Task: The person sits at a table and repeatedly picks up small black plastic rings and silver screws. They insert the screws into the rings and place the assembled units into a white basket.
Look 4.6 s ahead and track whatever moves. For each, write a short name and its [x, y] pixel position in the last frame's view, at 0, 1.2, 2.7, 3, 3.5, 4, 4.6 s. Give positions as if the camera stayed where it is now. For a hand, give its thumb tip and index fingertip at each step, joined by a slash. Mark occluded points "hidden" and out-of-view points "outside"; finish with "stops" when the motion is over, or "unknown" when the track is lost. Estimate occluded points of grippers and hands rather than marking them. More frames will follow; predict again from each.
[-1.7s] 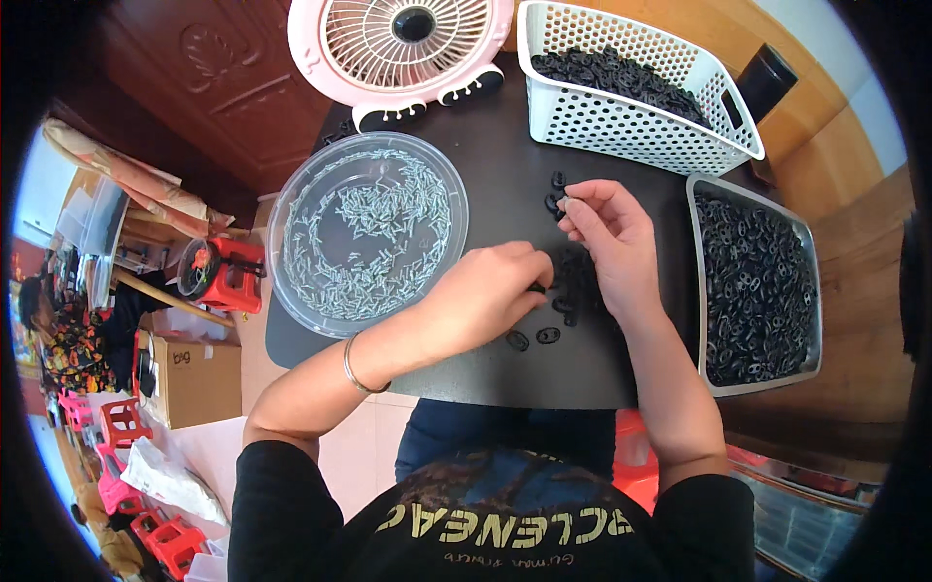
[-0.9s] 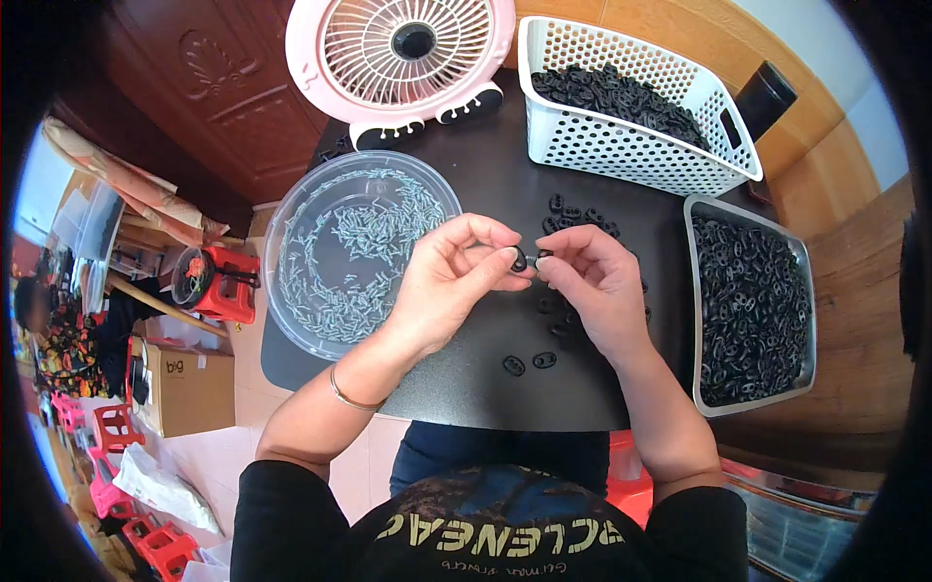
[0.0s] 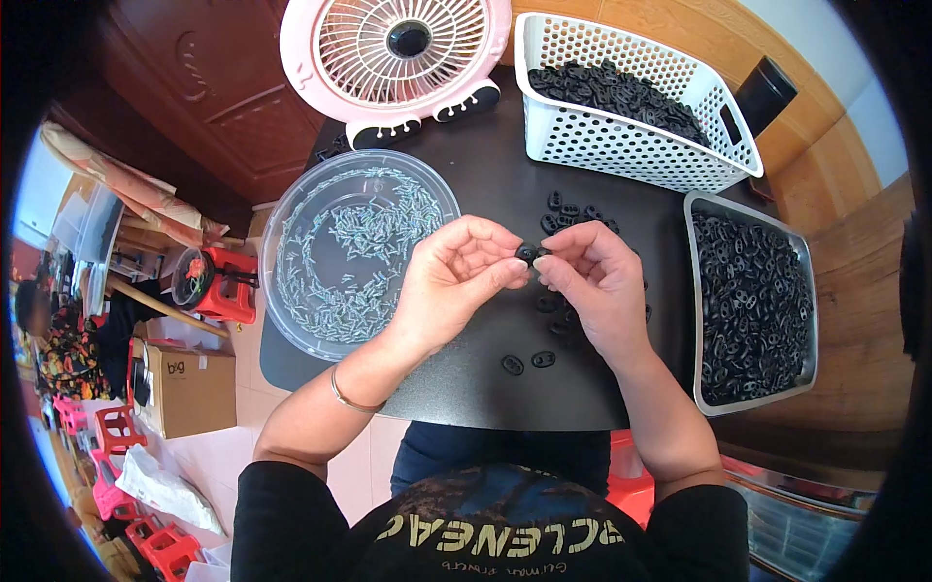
black oval plastic ring: [527, 253] [529, 256] [530, 274] [535, 275] hidden hidden hidden
black plastic ring with screws: [540, 255] [533, 258] [532, 276] [536, 276] hidden hidden hidden
left hand: [515, 263]/[513, 242] [518, 270]/[513, 257] [515, 268]/[511, 244] [514, 271]/[510, 248] [446, 213]/[449, 202] [380, 273]/[386, 264] [389, 268]/[390, 261]
right hand: [544, 264]/[549, 248] [540, 268]/[551, 258] [521, 296]/[523, 254] [521, 293]/[526, 256] [561, 186]/[571, 145] [609, 129]/[632, 85] [624, 283]/[621, 255]

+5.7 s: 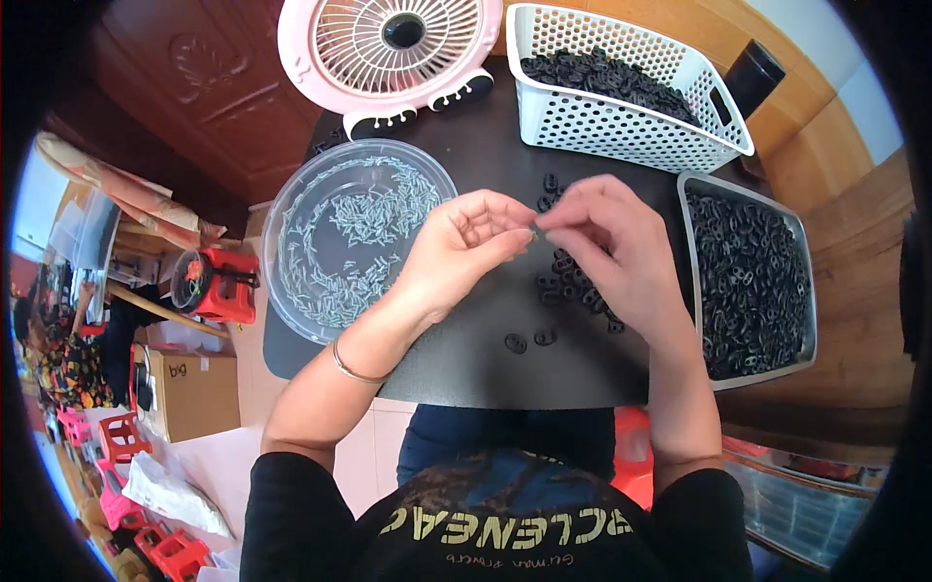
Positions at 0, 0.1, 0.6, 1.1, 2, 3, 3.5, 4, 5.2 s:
black oval plastic ring: hidden [546, 201] [532, 219] [529, 219] [531, 215] [526, 220] [528, 232] hidden [518, 223]
small silver screws: [532, 231] [528, 224] [512, 216] [519, 221] [515, 218] [519, 223] hidden hidden [532, 223]
left hand: [527, 235]/[532, 221] [518, 228]/[524, 214] [504, 218]/[503, 211] [504, 223]/[493, 201] [503, 209]/[507, 225] [509, 225]/[504, 226] [522, 243]/[535, 224] [509, 227]/[511, 218] [508, 225]/[502, 212]
right hand: [560, 238]/[554, 221] [548, 212]/[540, 188] [537, 229]/[527, 188] [537, 226]/[544, 178] [539, 221]/[549, 172] [532, 228]/[543, 176] [538, 229]/[520, 187] [539, 224]/[529, 197] [540, 224]/[542, 213]

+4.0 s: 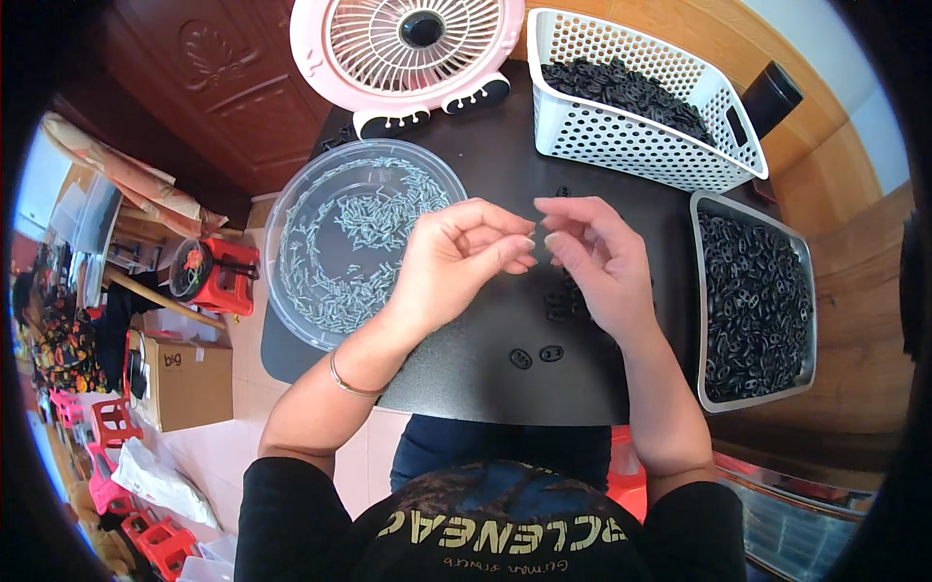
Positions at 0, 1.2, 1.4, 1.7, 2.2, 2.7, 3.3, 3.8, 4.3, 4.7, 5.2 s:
black oval plastic ring: hidden [532, 238] [531, 240] [533, 241] [529, 233] [528, 235] [532, 240] [529, 231] [577, 208] stops
black oval plastic ring: [550, 354] [550, 354] [550, 354] [550, 354] [550, 354] [550, 354] [550, 354] [550, 354] [550, 354] [559, 346] [558, 329]
left hand: [523, 242]/[524, 232] [522, 240]/[516, 226] [522, 243]/[516, 230] [517, 245]/[514, 236] [519, 234]/[513, 217] [517, 237]/[521, 222] [524, 244]/[518, 234] [518, 236]/[516, 215] [548, 293]/[546, 265] [547, 354]/[555, 332] [547, 336]/[548, 322]
right hand: [553, 240]/[544, 212] [553, 240]/[556, 229] [549, 242]/[554, 233] [546, 245]/[548, 240] [551, 235]/[543, 224] [553, 239]/[551, 222] [550, 246]/[554, 236] [558, 231]/[551, 217] [577, 214]/[575, 203] [574, 216]/[569, 189] [571, 217]/[556, 199]

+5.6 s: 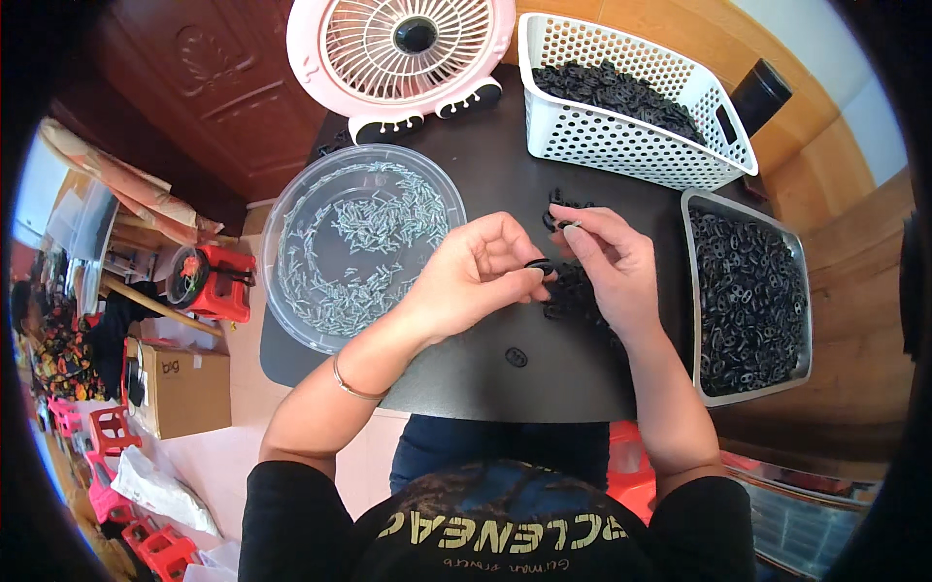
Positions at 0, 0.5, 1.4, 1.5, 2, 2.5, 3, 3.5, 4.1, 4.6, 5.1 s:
black oval plastic ring: [566, 226] [577, 233] [556, 240] [555, 240] [544, 244] [552, 238] [552, 240] [548, 244] [543, 248] [535, 258] [544, 271]
black oval plastic ring: [539, 266] [533, 258] [529, 249] [527, 247] [522, 230] [532, 236] [534, 238] [539, 241] [539, 246] [533, 254] [542, 270]
left hand: [535, 278]/[527, 263] [528, 273]/[508, 258] [522, 258]/[514, 245] [521, 256]/[513, 241] [515, 238]/[517, 216] [521, 245]/[522, 226] [523, 250]/[518, 227] [526, 254]/[523, 233] [526, 257]/[528, 244] [520, 252]/[526, 228] [528, 267]/[528, 217]
right hand: [572, 234]/[557, 209] [578, 236]/[561, 226] [550, 261]/[527, 232] [550, 261]/[528, 229] [555, 251]/[545, 229] [556, 248]/[553, 228] [558, 247]/[555, 231] [555, 251]/[555, 236] [551, 256]/[555, 245] [534, 280]/[533, 232] [527, 289]/[534, 257]

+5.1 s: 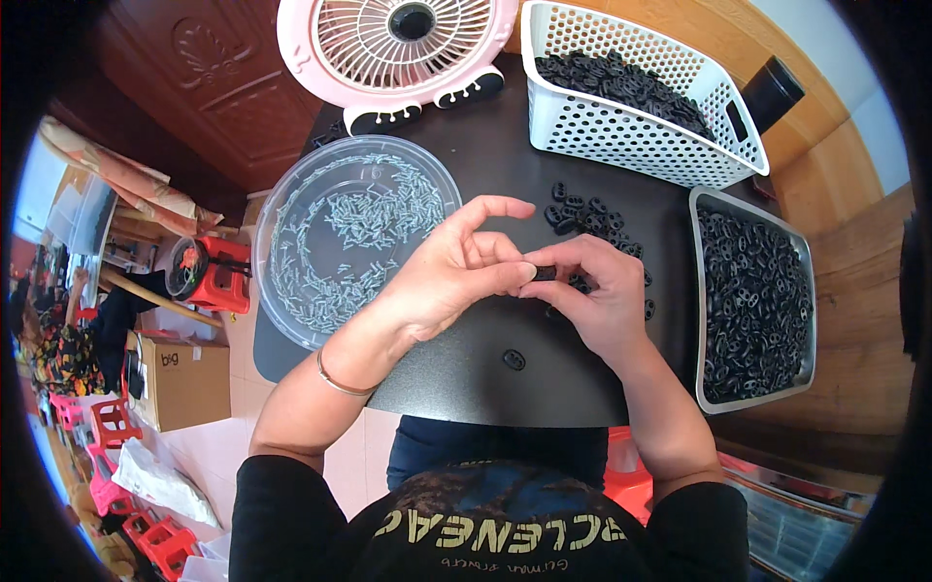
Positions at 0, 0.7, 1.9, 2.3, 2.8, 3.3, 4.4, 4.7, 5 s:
small silver screws: hidden hidden hidden [383, 246] [501, 290] [575, 241] [626, 216] [624, 213] [596, 221]
left hand: [528, 269]/[529, 214] [522, 252]/[522, 215] [383, 262]/[386, 256] [366, 250]/[372, 242] [490, 294]/[479, 276] [529, 281]/[527, 258] [567, 279]/[572, 272] [564, 270]/[566, 265] [544, 256]/[545, 249]
right hand: [526, 291]/[535, 257] [567, 193]/[581, 161] [544, 274]/[540, 261] [541, 277]/[537, 265] [531, 296]/[521, 264] [580, 246]/[581, 238] [641, 214]/[630, 219] [632, 213]/[624, 215] [604, 223]/[600, 222]

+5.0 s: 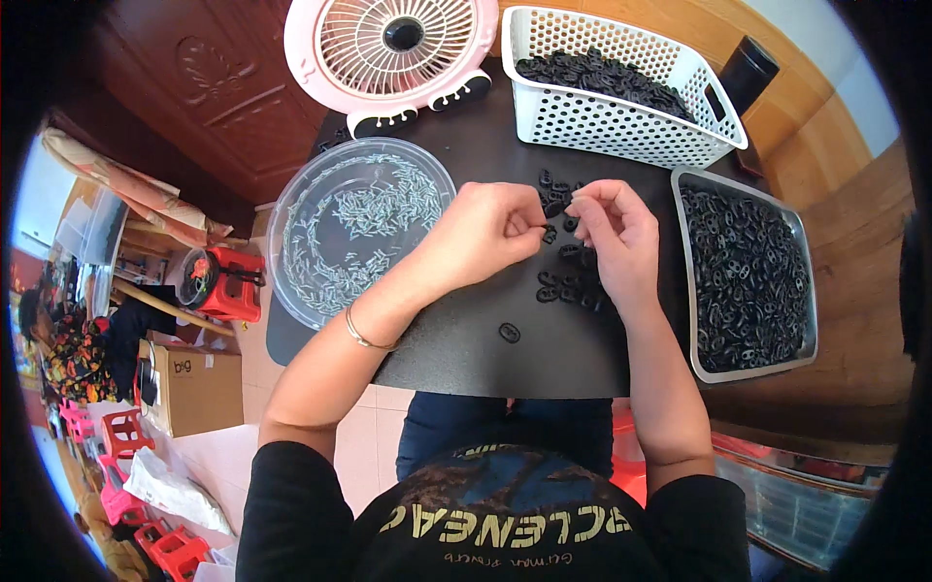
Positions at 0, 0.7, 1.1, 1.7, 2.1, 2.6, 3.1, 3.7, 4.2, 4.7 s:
small silver screws: [574, 198] [541, 221] [539, 223] [539, 228] [539, 220] [541, 225] [539, 229] hidden hidden hidden
black oval plastic ring: [548, 231] [532, 222] [534, 224] [535, 224] [534, 218] [535, 220] [535, 223] [543, 218] [561, 201] [550, 188]
left hand: [529, 235]/[530, 227] [523, 224]/[527, 209] [523, 222]/[527, 210] [528, 228]/[516, 195] [525, 220]/[519, 197] [523, 220]/[523, 199] [524, 229]/[518, 195] [532, 228]/[525, 202] [508, 339]/[514, 319] [532, 295]/[537, 285]
right hand: [581, 199]/[578, 199] [554, 227]/[557, 214] [552, 229]/[558, 214] [552, 229]/[555, 219] [553, 225]/[551, 211] [552, 226]/[550, 214] [547, 226]/[544, 225] [551, 218]/[544, 207] [565, 206]/[560, 186] [556, 194]/[550, 177]

